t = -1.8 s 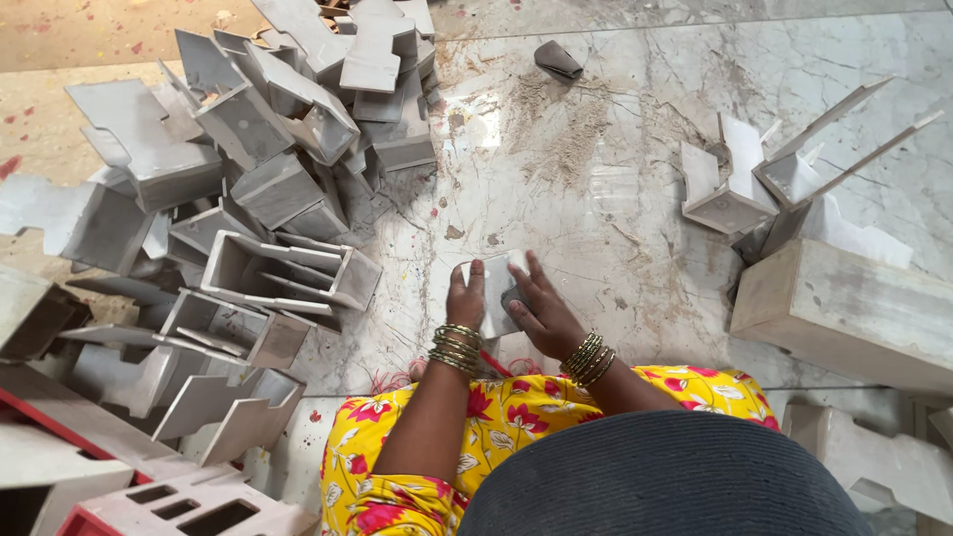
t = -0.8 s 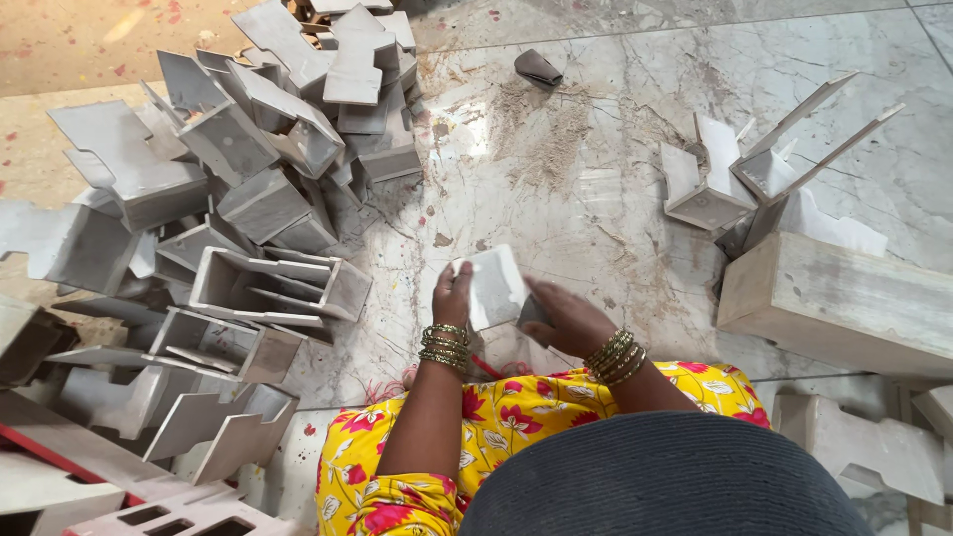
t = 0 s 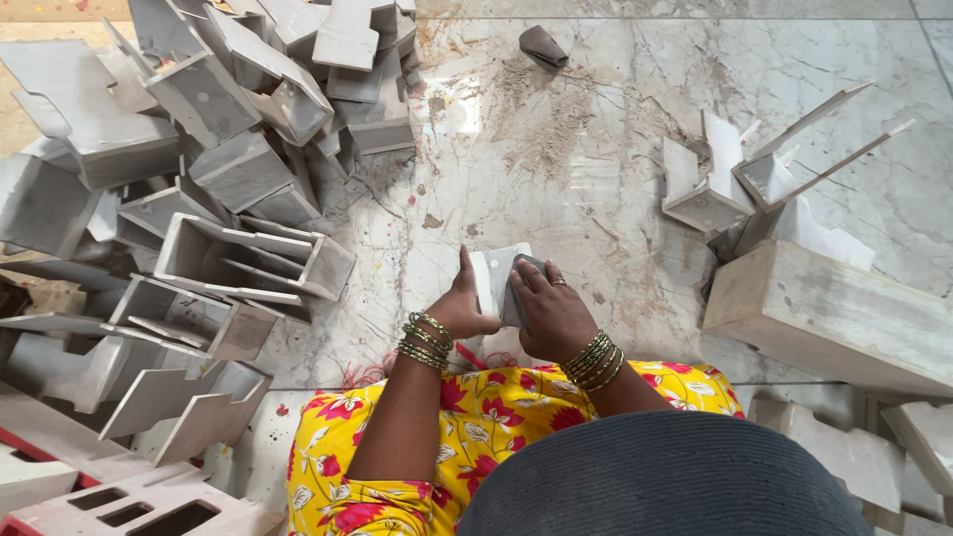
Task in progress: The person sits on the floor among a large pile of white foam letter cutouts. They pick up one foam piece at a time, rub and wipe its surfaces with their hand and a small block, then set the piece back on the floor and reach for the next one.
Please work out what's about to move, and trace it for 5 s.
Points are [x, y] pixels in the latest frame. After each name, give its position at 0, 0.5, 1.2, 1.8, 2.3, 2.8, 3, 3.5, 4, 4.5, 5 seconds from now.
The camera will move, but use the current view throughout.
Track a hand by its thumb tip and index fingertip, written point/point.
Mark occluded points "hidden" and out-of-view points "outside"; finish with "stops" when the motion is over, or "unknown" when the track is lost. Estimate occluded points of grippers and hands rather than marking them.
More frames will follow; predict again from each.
white notched foam holder: [500, 281] [516, 273] [527, 269] [511, 270] [515, 266] [516, 267] [513, 265] [515, 267] [517, 263] [527, 269] [531, 268]
small gray sanding block: [520, 286] [486, 311] [493, 285] [521, 260] [516, 272] [526, 289] [531, 254] [529, 279] [504, 298] hidden hidden
left hand: [496, 326]/[453, 248] [488, 259]/[509, 258] [517, 304]/[512, 257] [504, 300]/[488, 238] [509, 297]/[485, 234] [507, 284]/[486, 236] [499, 291]/[489, 238] [501, 286]/[492, 239] [508, 300]/[487, 240] [520, 283]/[515, 256] [523, 290]/[501, 250]
right hand: [526, 324]/[517, 270] [486, 343]/[486, 289] [489, 302]/[495, 264] [507, 289]/[524, 253] [500, 287]/[525, 253] [517, 297]/[533, 267] [521, 274]/[540, 241] [523, 283]/[546, 255] [498, 304]/[522, 268] [478, 309]/[495, 266] [495, 305]/[514, 265]

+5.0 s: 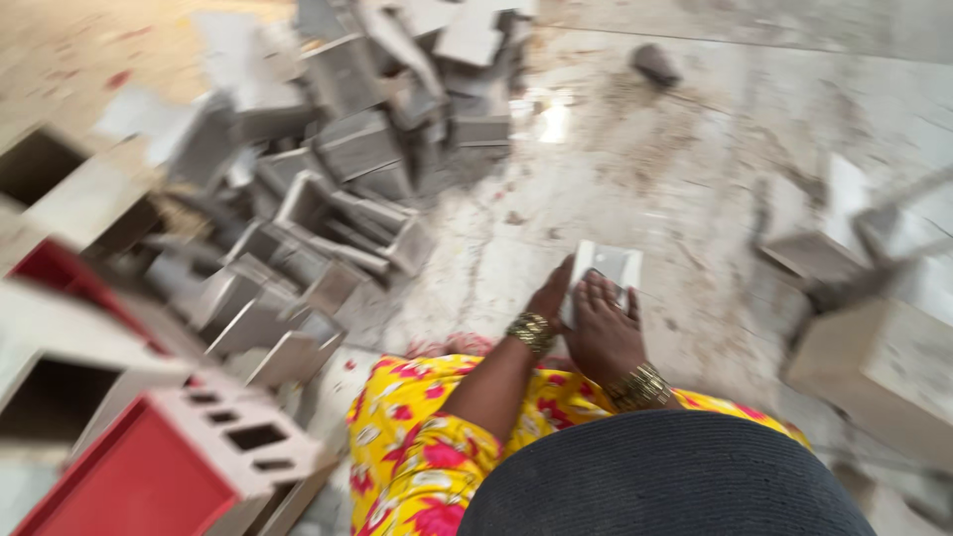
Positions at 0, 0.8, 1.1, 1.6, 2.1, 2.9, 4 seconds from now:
white notched foam holder: [606, 278] [577, 274] [585, 284] [583, 283] stops
small gray sanding block: hidden [608, 269] [566, 272] [575, 275] [632, 271] [610, 282] [613, 286]
left hand: [595, 298]/[579, 256] [534, 240]/[516, 256] [540, 242]/[530, 255] [534, 240]/[528, 253] [545, 236]/[537, 247] [580, 251]/[551, 254] [582, 253]/[549, 247]
right hand: [566, 306]/[592, 271] [596, 289]/[611, 262] [576, 314]/[582, 269] [572, 309]/[588, 268] [623, 272]/[650, 251] [606, 281]/[612, 266] [609, 284]/[617, 269]

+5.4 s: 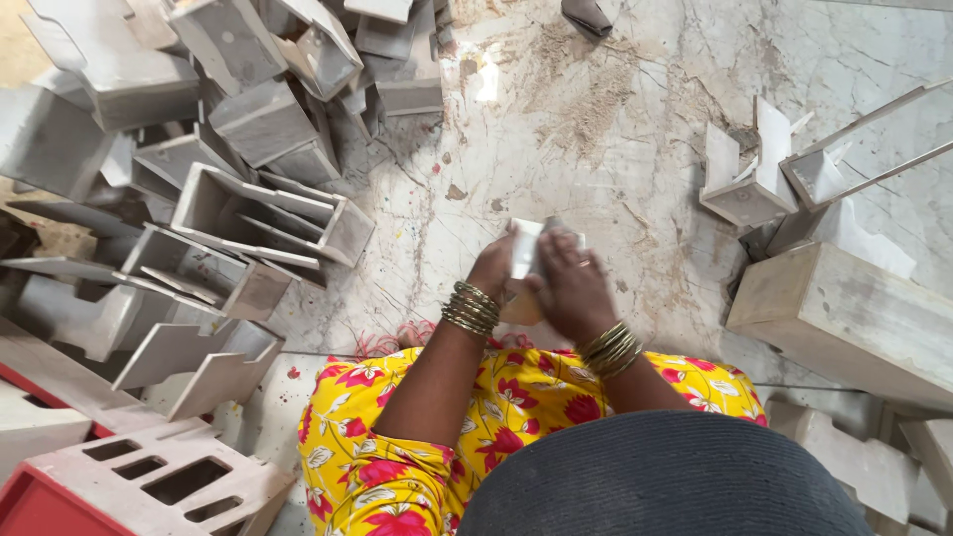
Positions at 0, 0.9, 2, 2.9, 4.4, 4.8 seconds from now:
white notched foam holder: [533, 261] [523, 228] [514, 233] [517, 233] [523, 233] [543, 244]
small gray sanding block: [552, 235] [544, 225] [499, 259] hidden hidden [586, 239]
left hand: [508, 221]/[531, 235] [509, 229]/[511, 222] [460, 222]/[493, 224] [444, 207]/[476, 223] [523, 256]/[474, 194] [526, 276]/[495, 194]
right hand: [524, 283]/[538, 242] [547, 264]/[538, 240] [505, 313]/[490, 271] [577, 249]/[582, 205] [571, 249]/[559, 204] [579, 246]/[571, 234]

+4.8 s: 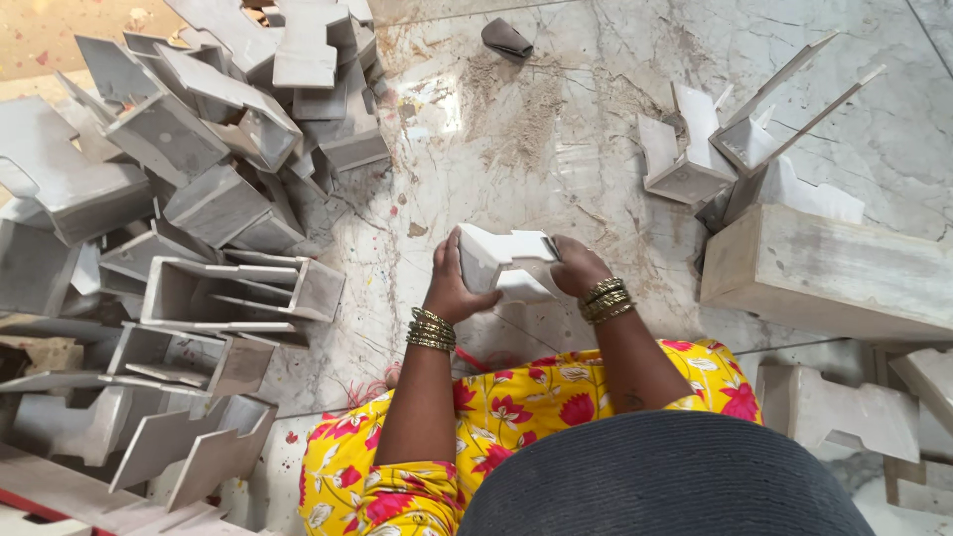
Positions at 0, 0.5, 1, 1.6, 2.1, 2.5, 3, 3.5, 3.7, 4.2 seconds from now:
white notched foam holder: [505, 264] [516, 274] [510, 276] [363, 294] [284, 354] [300, 419] [285, 394] stops
small gray sanding block: [552, 249] hidden hidden [447, 327] hidden hidden hidden hidden [536, 293] [814, 360]
left hand: [501, 296]/[454, 226] [511, 318]/[494, 233] [506, 316]/[465, 233] [314, 290]/[297, 269] [273, 325]/[225, 317] [337, 295]/[296, 291] [354, 285]/[311, 269] [377, 288]/[336, 256] [396, 293]/[356, 258] [422, 342]/[409, 300]
right hand: [547, 257]/[538, 248] [529, 244]/[533, 237] [540, 249]/[537, 268] [426, 313]/[420, 288] [376, 308]/[362, 298] [360, 339]/[337, 333] [352, 351]/[330, 341] [401, 327]/[388, 306] [544, 273]/[537, 250] [839, 374]/[886, 331]

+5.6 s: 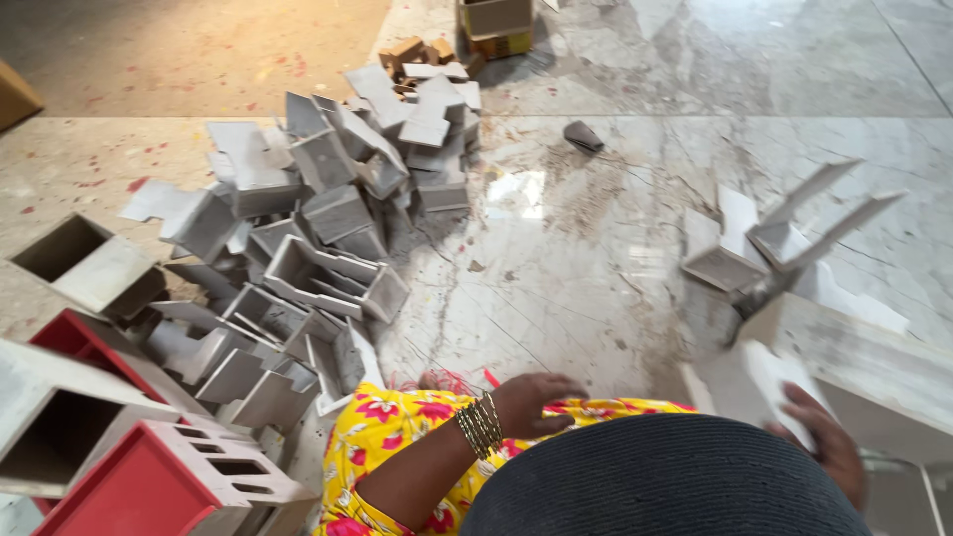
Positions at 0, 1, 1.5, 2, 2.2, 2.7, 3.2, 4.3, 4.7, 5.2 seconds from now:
small gray sanding block: hidden hidden hidden hidden hidden [575, 310] hidden [514, 314] hidden hidden
white notched foam holder: [752, 393] [530, 316] [536, 319] [529, 325] [533, 328] [523, 325] [507, 323] [514, 317] [518, 319] [521, 324]
left hand: [568, 425]/[583, 399] [534, 367]/[491, 289] [525, 369]/[489, 296] [516, 376]/[485, 298] [518, 378]/[490, 297] [514, 315]/[460, 301] [497, 305]/[448, 313] [515, 335]/[470, 288] [522, 325]/[479, 288] [518, 371]/[481, 283]
right hand: [781, 424]/[790, 404] [552, 333]/[549, 316] [506, 353]/[503, 314] [526, 322]/[526, 292] [526, 318]/[524, 288] [578, 304]/[582, 286] [546, 337]/[538, 299] [529, 332]/[522, 298] [535, 319]/[548, 300] [534, 315]/[550, 301]

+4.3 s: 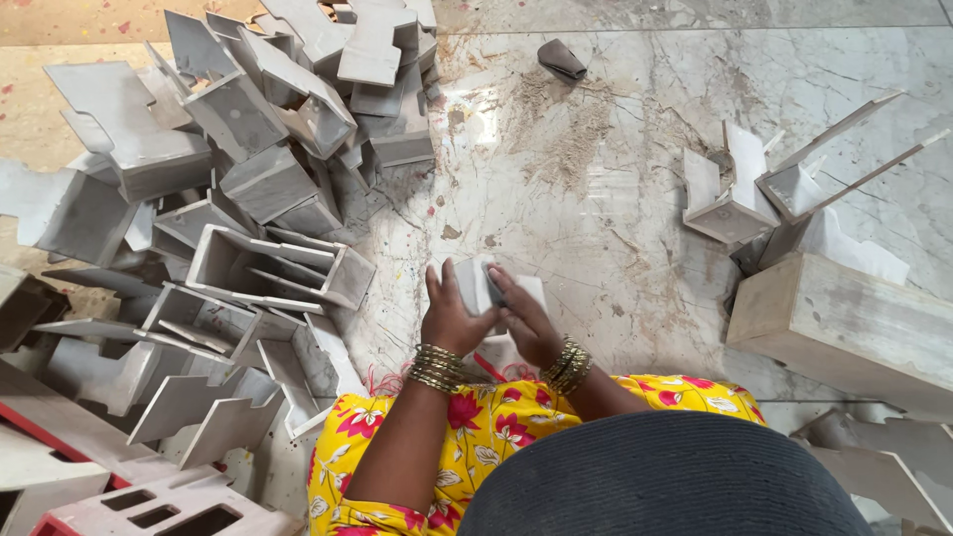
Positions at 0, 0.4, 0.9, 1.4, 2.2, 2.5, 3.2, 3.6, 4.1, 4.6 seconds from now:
small gray sanding block: [494, 286] hidden hidden hidden hidden hidden [553, 237] hidden hidden hidden
white notched foam holder: [496, 290] [498, 289] [502, 293] [512, 279] [516, 271] [537, 272] [518, 278] [530, 271] stops
left hand: [499, 311]/[441, 259] [505, 298]/[451, 257] [504, 348]/[454, 253] [512, 329]/[487, 250] [524, 319]/[509, 266] [535, 305]/[522, 254] [518, 325]/[482, 258] [524, 314]/[514, 261] [536, 297]/[529, 264] [531, 315]/[537, 274]
right hand: [513, 304]/[503, 268] [517, 287]/[528, 261] [515, 282]/[530, 262] [532, 268]/[530, 249] [485, 281]/[510, 231] [491, 331]/[504, 271] [497, 293]/[524, 241] [484, 316]/[501, 259] [482, 326]/[497, 269] [487, 311]/[506, 258]

